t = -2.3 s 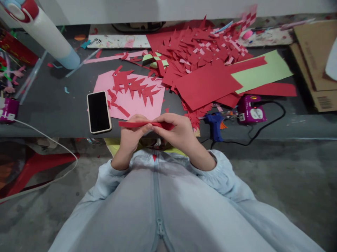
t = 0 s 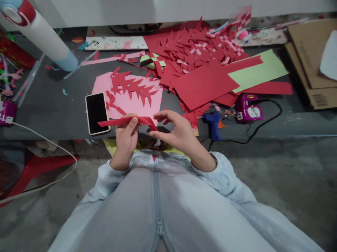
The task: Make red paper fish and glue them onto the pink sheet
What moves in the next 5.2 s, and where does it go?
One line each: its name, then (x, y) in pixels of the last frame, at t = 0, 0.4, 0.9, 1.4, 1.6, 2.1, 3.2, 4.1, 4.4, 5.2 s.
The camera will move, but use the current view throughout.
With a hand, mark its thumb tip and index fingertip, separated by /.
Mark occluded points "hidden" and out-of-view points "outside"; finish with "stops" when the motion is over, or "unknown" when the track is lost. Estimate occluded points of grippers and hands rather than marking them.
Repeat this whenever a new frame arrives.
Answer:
red paper strip: (132, 120) (138, 119) (140, 115) (138, 114) (139, 113) (133, 110) (135, 114) (128, 124) (128, 120) (126, 116)
left hand: (138, 119)/(134, 117) (137, 117)/(135, 115) (149, 119)/(148, 124) (152, 124)/(150, 127) (152, 125)/(151, 124) (146, 120)/(140, 120) (151, 124)/(149, 124) (155, 124)/(150, 122) (149, 121)/(144, 121) (136, 120)/(129, 115)
right hand: (149, 133)/(153, 118) (160, 122)/(158, 123) (153, 127)/(152, 118) (153, 126)/(152, 116) (152, 127)/(151, 118) (160, 118)/(160, 123) (152, 128)/(152, 119) (154, 127)/(153, 132) (155, 128)/(154, 134) (163, 129)/(161, 130)

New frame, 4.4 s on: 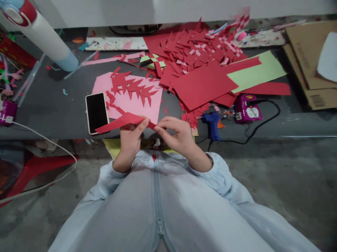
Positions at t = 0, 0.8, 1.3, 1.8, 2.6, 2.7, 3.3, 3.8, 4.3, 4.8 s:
red paper strip: (128, 120) (126, 115) (134, 125) (135, 129) (137, 122) (138, 123) (151, 127) (161, 136) stops
left hand: (149, 120)/(144, 121) (136, 119)/(129, 115) (147, 129)/(143, 126) (154, 131)/(152, 129) (135, 116)/(129, 119) (132, 114)/(127, 119) (153, 122)/(147, 127) (157, 124)/(151, 125) (157, 123)/(152, 125) (153, 119)/(148, 121)
right hand: (155, 128)/(154, 134) (163, 128)/(160, 130) (156, 129)/(153, 126) (156, 130)/(154, 132) (161, 131)/(161, 136) (162, 131)/(163, 136) (153, 127)/(155, 132) (153, 125)/(154, 128) (153, 123)/(155, 126) (154, 127)/(154, 130)

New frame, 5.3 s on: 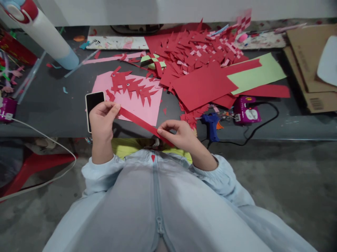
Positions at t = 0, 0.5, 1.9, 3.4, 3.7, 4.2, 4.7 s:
red paper strip: (142, 124) (134, 119) (150, 130) (151, 133) (149, 133) (147, 132) (147, 129)
left hand: (121, 103)/(116, 106) (104, 98)/(103, 102) (155, 126)/(149, 114) (148, 111)/(145, 114) (146, 111)/(143, 113) (147, 113)/(141, 114) (148, 114)/(143, 115)
right hand: (158, 131)/(158, 135) (164, 131)/(165, 134) (151, 112)/(150, 109) (147, 115)/(151, 114) stops

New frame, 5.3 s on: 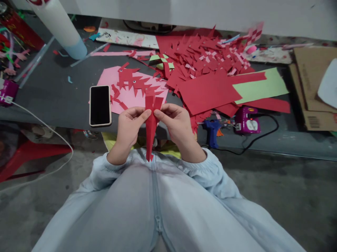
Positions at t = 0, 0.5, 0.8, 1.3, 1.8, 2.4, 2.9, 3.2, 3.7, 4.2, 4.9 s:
red paper strip: (151, 126) (152, 125) (152, 125) (154, 123) (153, 122) (153, 120) (155, 120) stops

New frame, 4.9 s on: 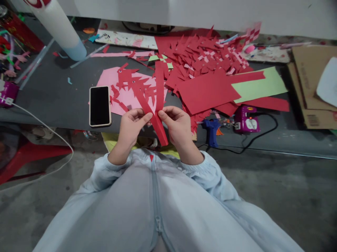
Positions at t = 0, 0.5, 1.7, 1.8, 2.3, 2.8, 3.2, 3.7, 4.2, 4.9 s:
red paper strip: (155, 118) (154, 119) (155, 120) (155, 120) (153, 117) (149, 116) (149, 112) (147, 110) (147, 109) (134, 105)
left hand: (156, 114)/(148, 116) (157, 118)/(147, 119) (157, 118)/(148, 121) (157, 118)/(150, 120) (159, 121)/(151, 123) (159, 122)/(154, 119) (159, 121)/(149, 120) (157, 118)/(147, 120) (156, 119)/(147, 119) (147, 115)/(139, 117)
right hand: (158, 112)/(160, 112) (155, 116)/(157, 118) (158, 115)/(160, 115) (158, 114)/(160, 115) (156, 117)/(158, 118) (158, 114)/(161, 114) (155, 117)/(158, 116) (156, 114)/(160, 114) (155, 117)/(159, 115) (171, 116)/(171, 113)

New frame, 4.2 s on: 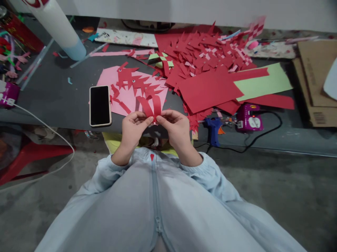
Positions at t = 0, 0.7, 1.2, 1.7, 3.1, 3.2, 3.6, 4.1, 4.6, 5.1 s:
red paper strip: (147, 109) (134, 105) (135, 107) (149, 110) (149, 121) (148, 121) (155, 127) (150, 123) (143, 124) (141, 126)
narrow red paper strip: hidden (164, 104) (164, 108) (169, 98) stops
left hand: (156, 118)/(147, 118) (147, 115)/(139, 116) (150, 114)/(142, 115) (169, 130)/(161, 123) (131, 121)/(130, 114) (128, 121)/(128, 115) (148, 131)/(150, 127) (141, 126)/(142, 125) (140, 125)/(141, 125) (136, 129)/(137, 129)
right hand: (155, 117)/(159, 115) (171, 115)/(171, 112) (186, 112)/(185, 108) (158, 118)/(156, 120) (168, 118)/(171, 122) (168, 120)/(170, 124) (164, 124)/(169, 128) (166, 117)/(164, 114) (148, 123)/(145, 125) (149, 126)/(145, 128)

